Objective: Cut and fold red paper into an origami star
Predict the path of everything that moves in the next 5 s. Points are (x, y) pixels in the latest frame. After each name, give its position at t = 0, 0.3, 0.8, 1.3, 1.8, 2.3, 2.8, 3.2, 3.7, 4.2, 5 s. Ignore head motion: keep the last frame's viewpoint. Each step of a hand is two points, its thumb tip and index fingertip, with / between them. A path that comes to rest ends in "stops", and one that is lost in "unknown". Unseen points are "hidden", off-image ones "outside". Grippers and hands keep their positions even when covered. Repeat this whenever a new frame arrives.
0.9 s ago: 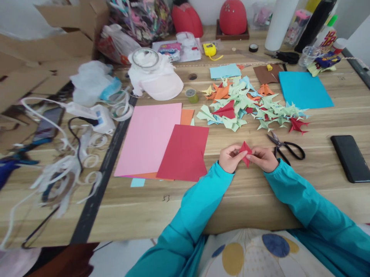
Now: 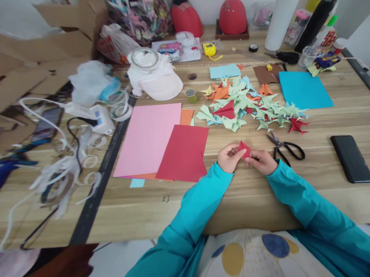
left hand: (248, 151)/(244, 149) (248, 152)/(244, 150) (243, 147)/(244, 151) (245, 148)/(244, 154) (236, 143)/(241, 147) (224, 140)/(240, 147) (248, 151)/(247, 153) (233, 142)/(243, 154) (243, 149)/(246, 153) (250, 153)/(247, 153) (250, 153)/(248, 153)
right hand: (245, 160)/(247, 165) (244, 161)/(247, 166) (245, 162)/(250, 167) (243, 165)/(251, 169) (245, 166)/(253, 170) (246, 164)/(252, 170) stops

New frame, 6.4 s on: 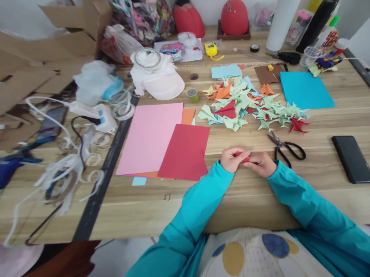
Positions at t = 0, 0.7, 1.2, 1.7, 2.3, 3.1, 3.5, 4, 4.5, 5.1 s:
folded red origami paper: (243, 157) (248, 148) (248, 154) (250, 151) (250, 153) (251, 153) (251, 154) (249, 152) (249, 155) (251, 156)
right hand: (244, 166)/(251, 170) (250, 154)/(251, 164) (249, 154)/(251, 164) (250, 153)/(248, 151) (252, 153)/(251, 152) (250, 155)/(252, 154) (253, 150)/(252, 155) (251, 154)/(250, 153) (251, 154)/(251, 155) (250, 153)/(253, 156)

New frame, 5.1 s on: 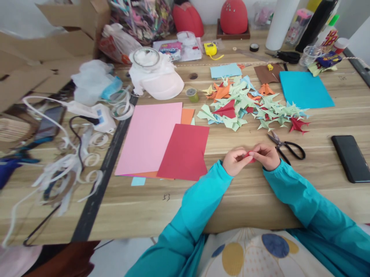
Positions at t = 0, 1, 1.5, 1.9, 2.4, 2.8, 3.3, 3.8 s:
folded red origami paper: (250, 156) (249, 150) (245, 151) (242, 137) (242, 141) stops
left hand: (253, 156)/(251, 161) (252, 152)/(250, 145) (250, 150)/(243, 150) (245, 134)/(244, 131) (240, 135)/(240, 134) (240, 137)/(241, 137) (243, 136)/(240, 137) (243, 137)/(242, 140)
right hand: (250, 153)/(253, 155) (248, 150)/(251, 161) (246, 146)/(246, 147) (245, 136)/(244, 132) (246, 135)/(244, 133) (247, 135)/(245, 135) (246, 138)/(247, 134) (245, 135)/(248, 142)

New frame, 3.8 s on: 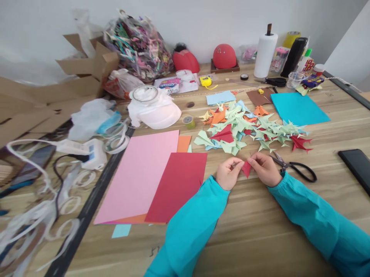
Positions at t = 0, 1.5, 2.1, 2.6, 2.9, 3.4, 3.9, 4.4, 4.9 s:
folded red origami paper: (246, 168) (243, 162) (240, 160) (245, 161) (245, 165) stops
left hand: (245, 162)/(244, 165) (249, 167)/(238, 159) (246, 163)/(245, 157) (244, 162)/(246, 159) (244, 162)/(243, 158) (243, 163)/(243, 159) (244, 164)/(244, 159) (246, 164)/(245, 161) (247, 165)/(244, 163)
right hand: (247, 159)/(251, 166) (248, 160)/(249, 161) (245, 167)/(244, 161) (248, 162)/(248, 160) (248, 162)/(247, 158) (248, 163)/(249, 161) stops

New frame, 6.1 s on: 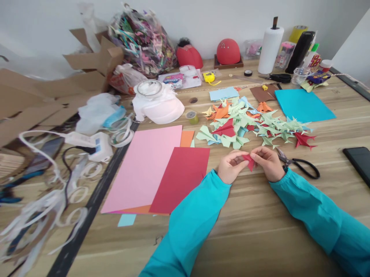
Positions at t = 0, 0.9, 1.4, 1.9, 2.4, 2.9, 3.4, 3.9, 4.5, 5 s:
left hand: (251, 163)/(249, 154) (247, 160)/(249, 154) (247, 161)/(249, 155) (245, 159)/(248, 155) (246, 155)/(244, 151) (248, 159)/(246, 151) (245, 159)/(250, 158) (248, 158)/(244, 146) (247, 158)/(243, 151) (246, 156)/(243, 155)
right hand: (252, 155)/(252, 156) (253, 153)/(254, 157) (253, 153)/(254, 157) (253, 154)/(254, 157) (250, 156)/(252, 160) (253, 152)/(254, 158) (253, 154)/(254, 160) (250, 158)/(249, 154) (249, 157)/(252, 162) (247, 160)/(249, 164)

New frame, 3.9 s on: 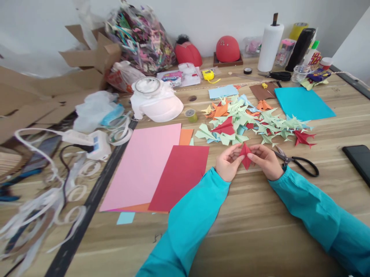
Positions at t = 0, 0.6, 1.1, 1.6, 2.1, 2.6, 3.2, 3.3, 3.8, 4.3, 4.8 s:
folded red origami paper: (246, 156) (245, 156) (244, 160) (242, 164) (245, 159) (245, 154) (244, 154) (242, 153) (241, 153) (244, 157) (245, 157)
left hand: (247, 156)/(243, 144) (246, 156)/(243, 149) (245, 155)/(242, 153) (239, 149)/(242, 157) (246, 155)/(242, 154) (246, 156)/(233, 143) (244, 154)/(243, 149) (244, 154)/(241, 147) (244, 155)/(242, 150) (245, 155)/(245, 151) (246, 156)/(247, 153)
right hand: (249, 156)/(248, 152) (248, 155)/(251, 160) (246, 158)/(249, 162) (244, 164)/(247, 167) (248, 155)/(251, 161) (249, 152)/(251, 151) (252, 153)/(248, 152) (251, 155)/(247, 153) (247, 160)/(247, 157) stops

